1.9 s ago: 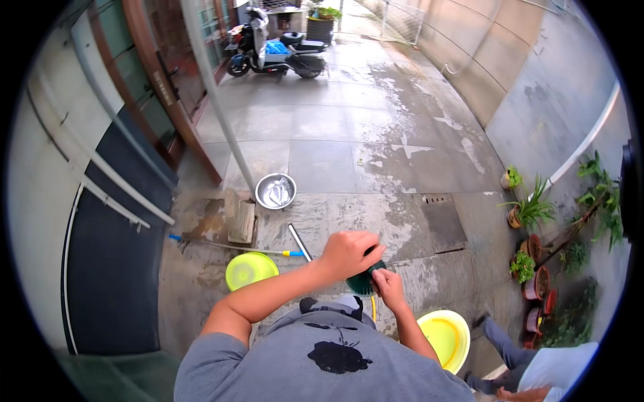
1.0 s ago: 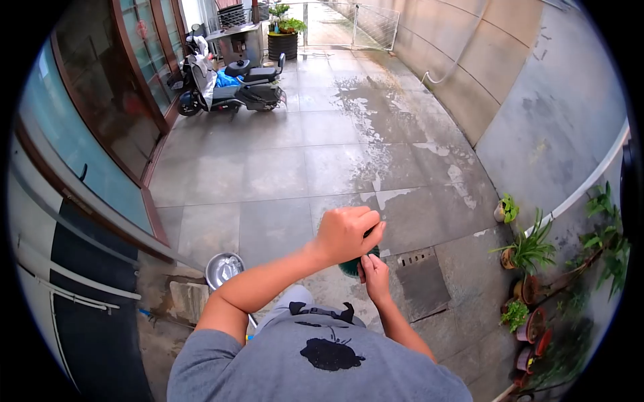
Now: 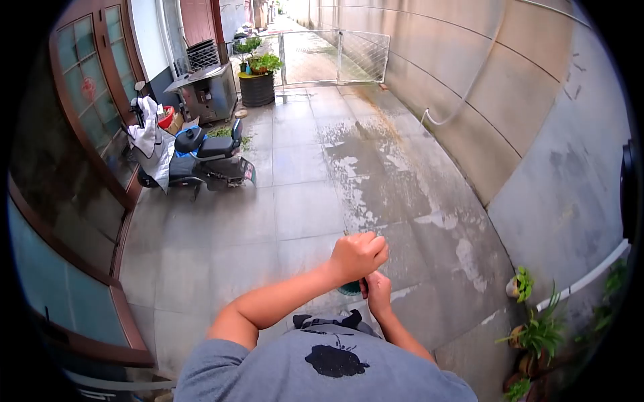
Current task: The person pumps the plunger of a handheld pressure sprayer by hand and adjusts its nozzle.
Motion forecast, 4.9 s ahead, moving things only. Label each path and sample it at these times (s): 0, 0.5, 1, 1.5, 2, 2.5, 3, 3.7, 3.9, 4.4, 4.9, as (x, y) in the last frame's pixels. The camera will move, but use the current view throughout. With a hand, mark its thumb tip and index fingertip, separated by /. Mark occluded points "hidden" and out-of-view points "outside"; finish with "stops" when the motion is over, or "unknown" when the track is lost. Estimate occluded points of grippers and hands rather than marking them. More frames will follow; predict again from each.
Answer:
dark green pressure sprayer: (352, 286) (323, 156) (312, 105) (303, 77) (287, 61) (283, 51) (279, 49) (269, 47) (268, 48) (266, 45) (260, 40)
left hand: (384, 245)/(371, 252) (336, 117)/(327, 121) (321, 87)/(316, 89) (305, 69)/(301, 70) (292, 49)/(289, 50) (288, 40)/(285, 41) (281, 44)/(279, 45) (272, 43)/(271, 43) (270, 43)/(269, 43) (268, 41)/(266, 41) (261, 33)/(261, 33)
right hand: (365, 270)/(362, 285) (330, 163)/(331, 174) (317, 105)/(318, 114) (304, 76)/(304, 82) (291, 64)/(291, 68) (288, 55)/(287, 58) (281, 49)/(281, 52) (272, 47)/(271, 49) (271, 47)/(270, 49) (268, 45)/(267, 47) (262, 43)/(261, 45)

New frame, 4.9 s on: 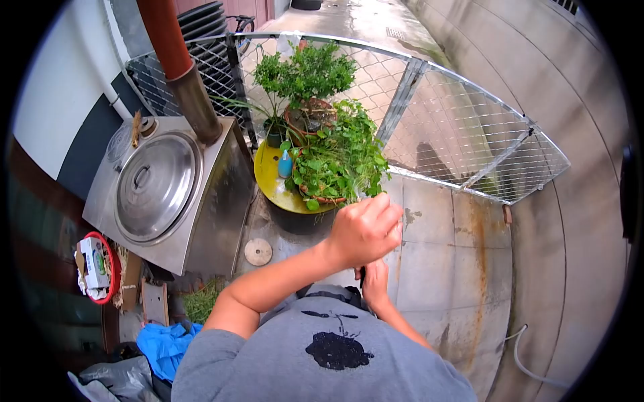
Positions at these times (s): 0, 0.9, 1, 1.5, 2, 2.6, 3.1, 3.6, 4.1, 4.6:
dark green pressure sprayer: (359, 271) (356, 269) (355, 271) (355, 257) (356, 266) (353, 267) (356, 266) (358, 258) (353, 265) (361, 267)
left hand: (395, 225)/(395, 218) (406, 224)/(395, 227) (400, 233)/(390, 234) (404, 207)/(393, 211) (383, 231)/(373, 234) (378, 232)/(369, 236) (381, 231)/(371, 236) (398, 210)/(388, 216) (385, 223)/(376, 227) (387, 227)/(378, 231)

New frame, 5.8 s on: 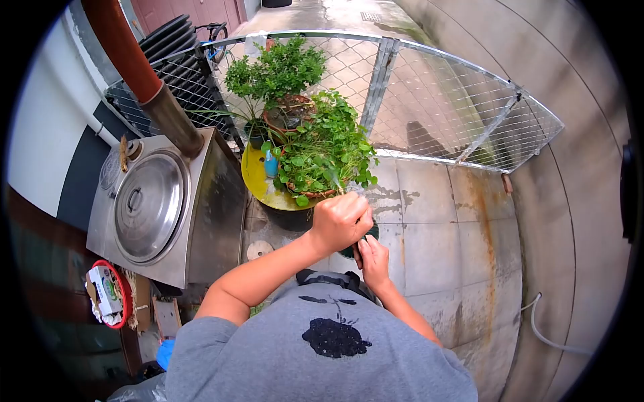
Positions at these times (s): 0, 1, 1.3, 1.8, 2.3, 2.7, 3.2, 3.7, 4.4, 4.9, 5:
dark green pressure sprayer: (355, 246) (344, 255) (340, 253) (335, 235) (327, 226) (325, 229) (328, 232) (329, 235) stops
left hand: (366, 210)/(358, 214) (358, 213)/(350, 218) (350, 212)/(342, 213) (333, 213)/(323, 190) (320, 218)/(308, 191) (320, 212)/(316, 191) (322, 215)/(320, 195) (323, 218)/(321, 197) (327, 224)/(325, 201) stops
right hand: (360, 240)/(358, 253) (355, 242)/(351, 255) (349, 238)/(346, 251) (342, 223)/(341, 238) (338, 213)/(336, 229) (338, 214)/(335, 230) (341, 215)/(338, 231) (341, 217)/(338, 233) (344, 220)/(341, 236) stops

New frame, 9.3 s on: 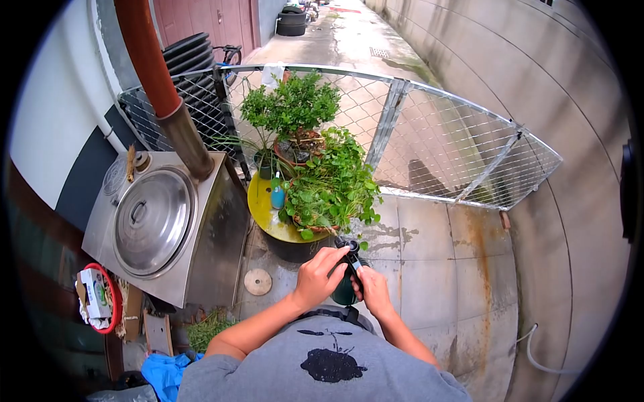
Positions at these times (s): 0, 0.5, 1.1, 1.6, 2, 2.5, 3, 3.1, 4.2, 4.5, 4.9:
dark green pressure sprayer: (348, 279) (347, 276) (351, 277) (353, 278) (356, 282) (357, 281) (360, 279) (365, 274) (369, 280) (380, 277) (379, 285)
left hand: (345, 265)/(348, 248) (344, 263)/(346, 249) (362, 247)/(360, 235) (372, 232)/(362, 234) (362, 257)/(355, 257) (368, 250)/(360, 253) (374, 239)/(364, 242) (370, 248)/(361, 250) (382, 244)/(373, 248) (374, 252)/(367, 254) (385, 263)/(378, 263)
right hand: (360, 268)/(353, 281) (361, 266)/(355, 280) (361, 264)/(357, 278) (364, 270)/(361, 283) (360, 275)/(359, 288) (365, 273)/(362, 285) (369, 276)/(367, 287) (369, 274)/(369, 285) (375, 277)/(373, 288) (379, 282)/(380, 292) (382, 280)/(381, 291)

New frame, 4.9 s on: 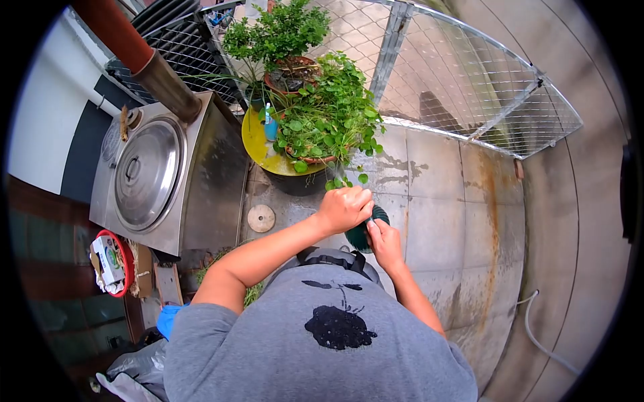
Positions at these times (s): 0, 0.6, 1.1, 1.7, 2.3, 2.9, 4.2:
dark green pressure sprayer: (364, 228) (383, 217) (390, 220) (396, 233) (409, 237) (405, 253) (410, 252)
left hand: (371, 202)/(362, 202) (385, 177)/(376, 180) (392, 200)/(383, 203) (410, 206)/(400, 207) (418, 220)/(409, 221) (425, 229)/(416, 228) (432, 227)/(424, 226)
right hand: (369, 222)/(369, 235) (387, 220)/(387, 232) (389, 221)/(391, 232) (400, 229)/(398, 241) (411, 239)/(410, 249) (415, 244)/(410, 256) (421, 242)/(416, 255)

